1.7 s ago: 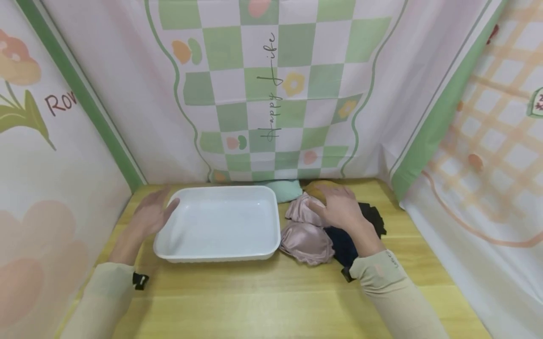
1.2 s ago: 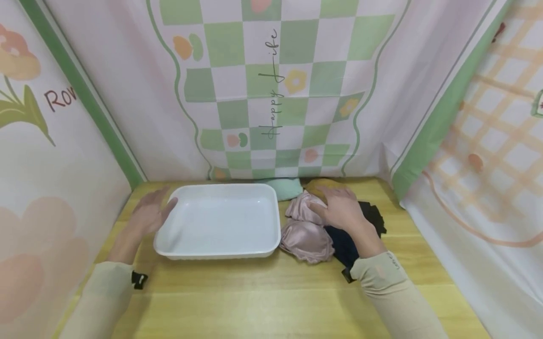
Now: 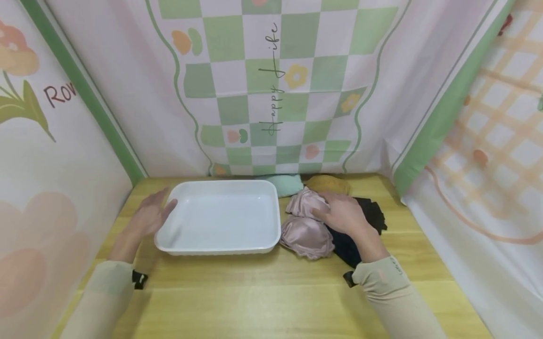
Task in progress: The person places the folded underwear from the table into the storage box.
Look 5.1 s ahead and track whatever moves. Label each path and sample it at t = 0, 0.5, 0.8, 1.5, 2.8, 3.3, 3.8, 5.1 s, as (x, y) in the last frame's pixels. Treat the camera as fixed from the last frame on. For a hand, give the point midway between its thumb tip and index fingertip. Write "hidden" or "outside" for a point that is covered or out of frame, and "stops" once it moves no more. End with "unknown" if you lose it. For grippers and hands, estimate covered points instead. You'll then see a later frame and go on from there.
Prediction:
right hand: (326, 201) (327, 203) (327, 206) (327, 208) (326, 212) (324, 215) (323, 221) (317, 231)

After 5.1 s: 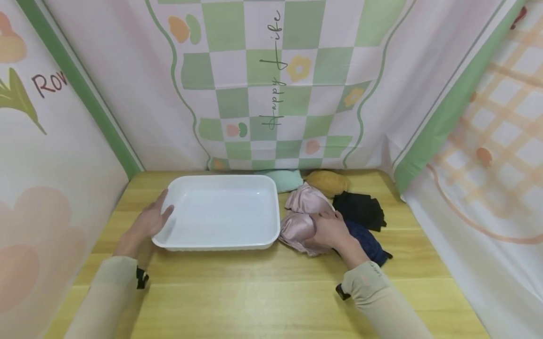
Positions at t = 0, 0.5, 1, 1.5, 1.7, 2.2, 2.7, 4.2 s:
pink satin folded bra: (304, 232) (303, 231) (304, 231) (304, 228) (304, 226) (308, 216) (305, 203) (244, 207)
right hand: (317, 228) (316, 229) (317, 233) (321, 234) (322, 232) (328, 221) (325, 208) (266, 213)

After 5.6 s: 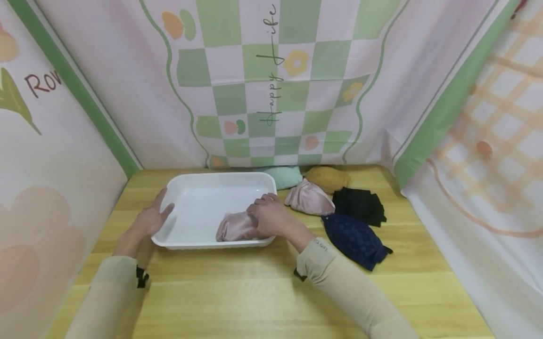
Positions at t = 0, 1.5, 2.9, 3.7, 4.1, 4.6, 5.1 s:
right hand: (258, 225) (282, 211) (324, 211) (349, 216) (355, 219) (364, 221) (370, 227)

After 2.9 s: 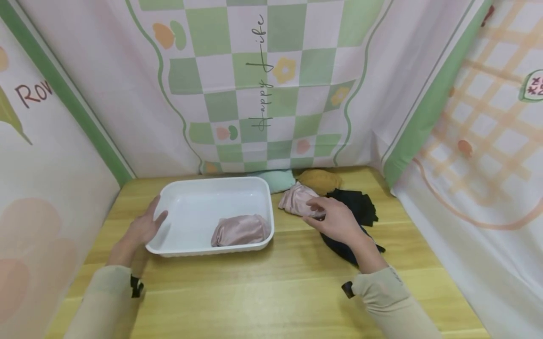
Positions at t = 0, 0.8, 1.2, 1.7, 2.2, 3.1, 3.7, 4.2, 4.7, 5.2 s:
navy lace folded bra: (346, 243) (346, 243) (346, 243) (346, 243) (346, 243) (346, 239) (343, 238) (342, 237) (343, 233) (342, 231)
right hand: (316, 212) (340, 216) (347, 218) (356, 220) (362, 226) (362, 235) (360, 240) (360, 241) (360, 238) (361, 236)

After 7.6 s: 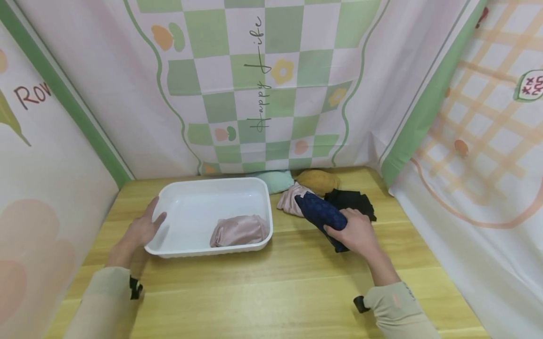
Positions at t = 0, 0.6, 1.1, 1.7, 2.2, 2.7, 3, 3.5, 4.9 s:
navy lace folded bra: (324, 216) (320, 213) (313, 210) (304, 208) (298, 207) (288, 204) (284, 203) (278, 201) (255, 203)
right hand: (343, 220) (339, 219) (333, 216) (325, 213) (318, 211) (308, 212) (305, 211) (297, 208) (278, 208)

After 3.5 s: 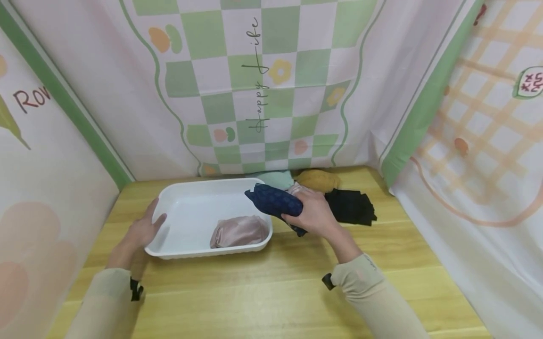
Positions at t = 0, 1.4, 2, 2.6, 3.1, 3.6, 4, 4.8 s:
navy lace folded bra: (277, 202) (255, 204) (239, 208) (228, 216) (228, 225) (232, 229) stops
right hand: (296, 208) (277, 208) (263, 213) (252, 220) (251, 225) (250, 227) (252, 222) (261, 209)

